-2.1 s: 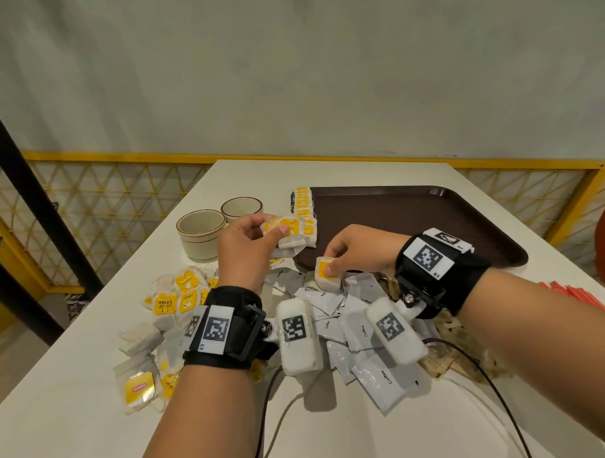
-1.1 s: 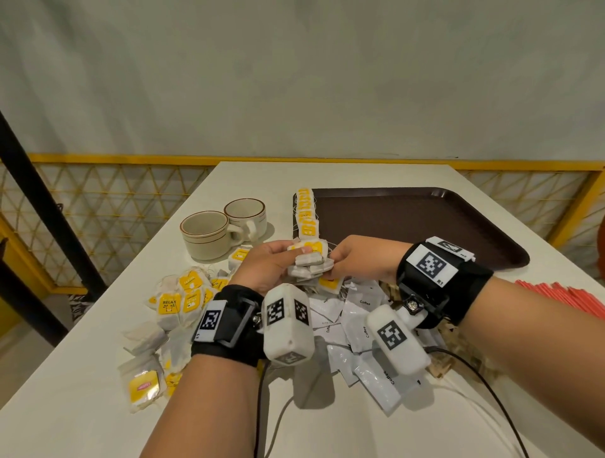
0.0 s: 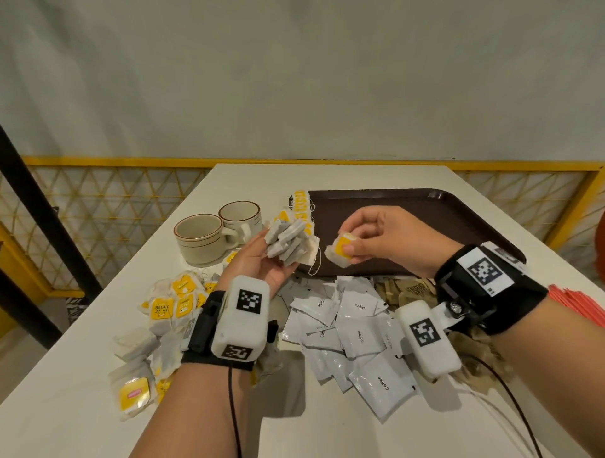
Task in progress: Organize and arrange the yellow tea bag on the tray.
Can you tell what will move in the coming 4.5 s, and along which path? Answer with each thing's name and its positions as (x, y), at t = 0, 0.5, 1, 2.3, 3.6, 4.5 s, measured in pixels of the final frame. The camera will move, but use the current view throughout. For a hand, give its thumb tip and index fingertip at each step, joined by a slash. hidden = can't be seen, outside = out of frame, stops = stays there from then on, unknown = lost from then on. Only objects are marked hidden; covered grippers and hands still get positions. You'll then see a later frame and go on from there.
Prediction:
stack of yellow-tagged tea bags: (289, 239) (289, 239) (262, 226) (278, 236) (278, 237) (294, 226)
yellow-tagged tea bag: (341, 248) (316, 259) (332, 232) (307, 256) stops
left hand: (274, 223)/(288, 228) (281, 224)/(289, 229) (255, 221)/(258, 215) (275, 229)/(269, 223) (274, 228)/(269, 221) (290, 217)/(283, 209)
right hand: (343, 248)/(339, 237) (324, 253)/(306, 238) (336, 231)/(337, 227) (314, 245)/(310, 243) (325, 234)/(320, 235) (310, 204)/(301, 202)

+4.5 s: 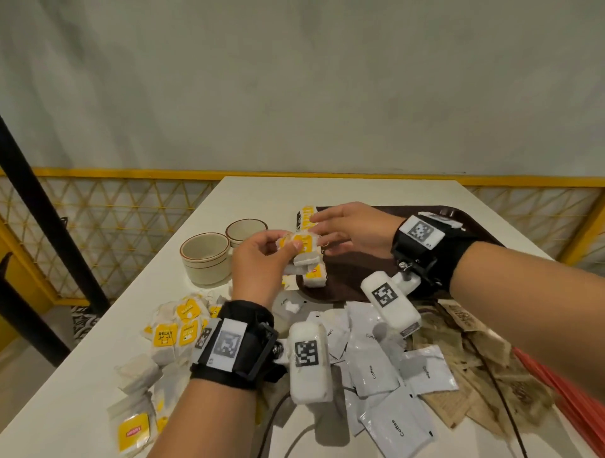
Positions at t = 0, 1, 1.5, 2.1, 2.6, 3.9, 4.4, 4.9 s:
stack of yellow-tagged tea bags: (302, 250) (331, 211) (331, 215) (335, 216) stops
left hand: (299, 241)/(291, 233) (322, 205)/(328, 202) (319, 201)/(322, 200) (321, 201)/(324, 201) (318, 198)/(313, 198) (319, 192)/(313, 195) (322, 203)/(319, 202) (324, 194)/(320, 197)
right hand: (319, 227)/(310, 223) (337, 208)/(338, 204) (333, 209)/(333, 205) (332, 210)/(334, 206) (334, 207)/(336, 204) (330, 200)/(332, 204) (331, 213)/(330, 209) (329, 206)/(326, 205)

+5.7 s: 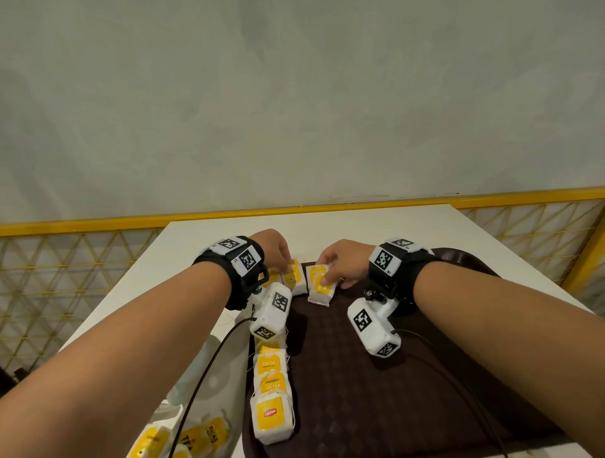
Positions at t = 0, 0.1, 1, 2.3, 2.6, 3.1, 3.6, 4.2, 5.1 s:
stack of yellow-tagged tea bags: (310, 281) (310, 287) (298, 286) (296, 284) (297, 284) (301, 288) (298, 291) (299, 290) (297, 295)
left hand: (290, 268)/(288, 263) (290, 267)/(288, 263) (290, 277)/(277, 275) (279, 261)/(278, 257) (281, 260)/(281, 257) (285, 258)/(285, 259) (284, 248)/(277, 253) (284, 265)/(279, 262) (289, 270)/(288, 267)
right hand: (320, 283)/(316, 272) (316, 287)/(309, 278) (305, 296)/(307, 289) (295, 268)/(297, 265) (308, 274)/(305, 269) (314, 277)/(311, 273) (302, 275)/(297, 273) (308, 268)/(300, 269) (302, 280)/(297, 268)

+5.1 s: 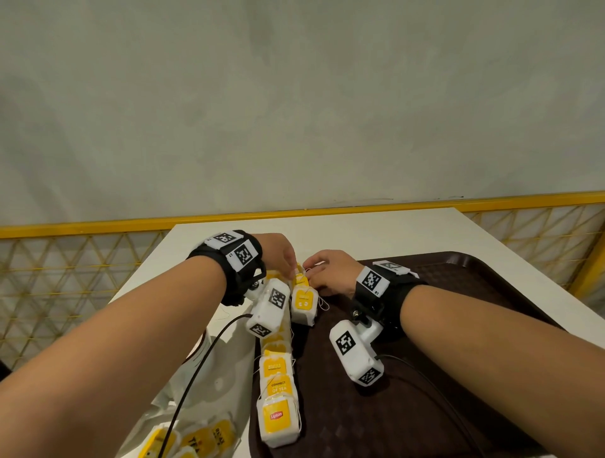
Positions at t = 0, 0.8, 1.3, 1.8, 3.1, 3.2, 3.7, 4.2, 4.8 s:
left hand: (294, 273)/(293, 270) (294, 263)/(286, 264) (294, 274)/(282, 272) (293, 274)/(286, 273) (275, 238)/(270, 245) (275, 240)/(269, 253) (277, 259)/(271, 271) (272, 271)/(272, 265) (270, 253)/(273, 272)
right hand: (307, 283)/(302, 271) (307, 278)/(301, 273) (307, 293)/(310, 282) (311, 302)/(312, 284) (318, 294)/(306, 292) (314, 296)/(307, 294) (315, 296)/(303, 293) (310, 312)/(312, 301) (308, 300)/(305, 295)

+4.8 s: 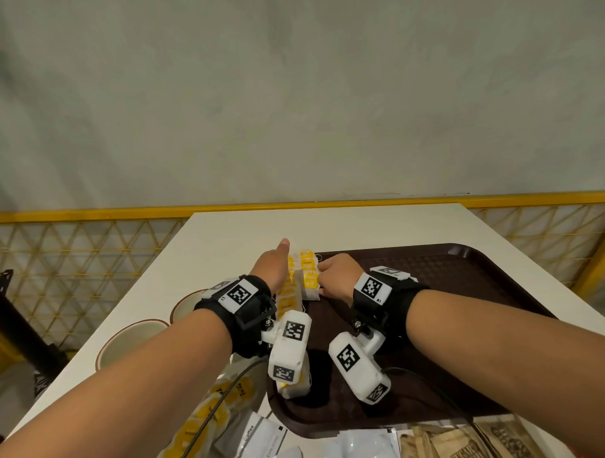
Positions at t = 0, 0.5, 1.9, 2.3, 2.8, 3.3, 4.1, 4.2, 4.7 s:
left hand: (286, 238)/(287, 256) (282, 234)/(284, 255) (301, 249)/(301, 250) (306, 254)/(294, 255) (309, 251)/(292, 252) (309, 259)/(302, 258) (310, 260)/(300, 259) (305, 256)/(296, 257) (287, 239)/(280, 252)
right hand: (318, 282)/(315, 278) (322, 268)/(314, 256) (320, 265)/(314, 258) (315, 263)/(309, 258) (320, 282)/(321, 270) (309, 287)/(321, 277) (319, 287)/(323, 280) (319, 287)/(324, 281) (324, 274)/(315, 265)

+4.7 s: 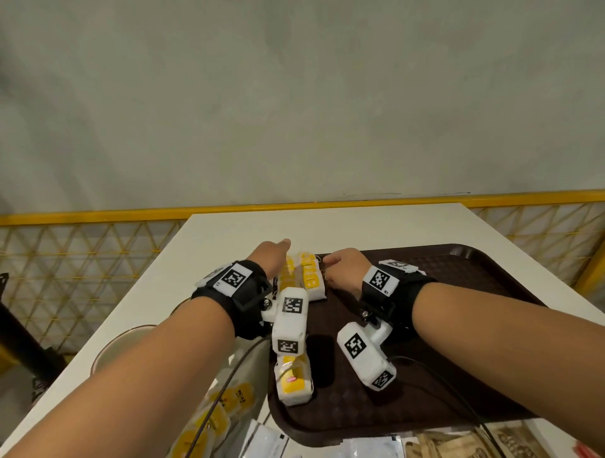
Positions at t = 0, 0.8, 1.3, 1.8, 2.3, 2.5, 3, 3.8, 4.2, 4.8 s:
yellow-tagged tea bag: hidden hidden hidden outside outside (148, 421) (294, 388) (300, 443) (316, 430) (289, 409)
yellow-tagged tea bag: hidden hidden (216, 426) outside (200, 424) (232, 454) outside outside outside outside
left hand: (286, 241)/(280, 254) (285, 238)/(277, 257) (246, 377)/(257, 377) outside (86, 429)/(93, 412) (149, 397)/(148, 386) (278, 397)/(275, 378) (288, 422)/(284, 400) (299, 418)/(295, 417) (275, 402)/(261, 385)
right hand: (325, 276)/(316, 266) (319, 270)/(317, 269) (250, 395)/(232, 381) outside/(176, 428) (203, 417)/(207, 408) (233, 453)/(236, 432) outside/(296, 427) outside/(297, 419) (335, 422)/(341, 433) outside/(328, 435)

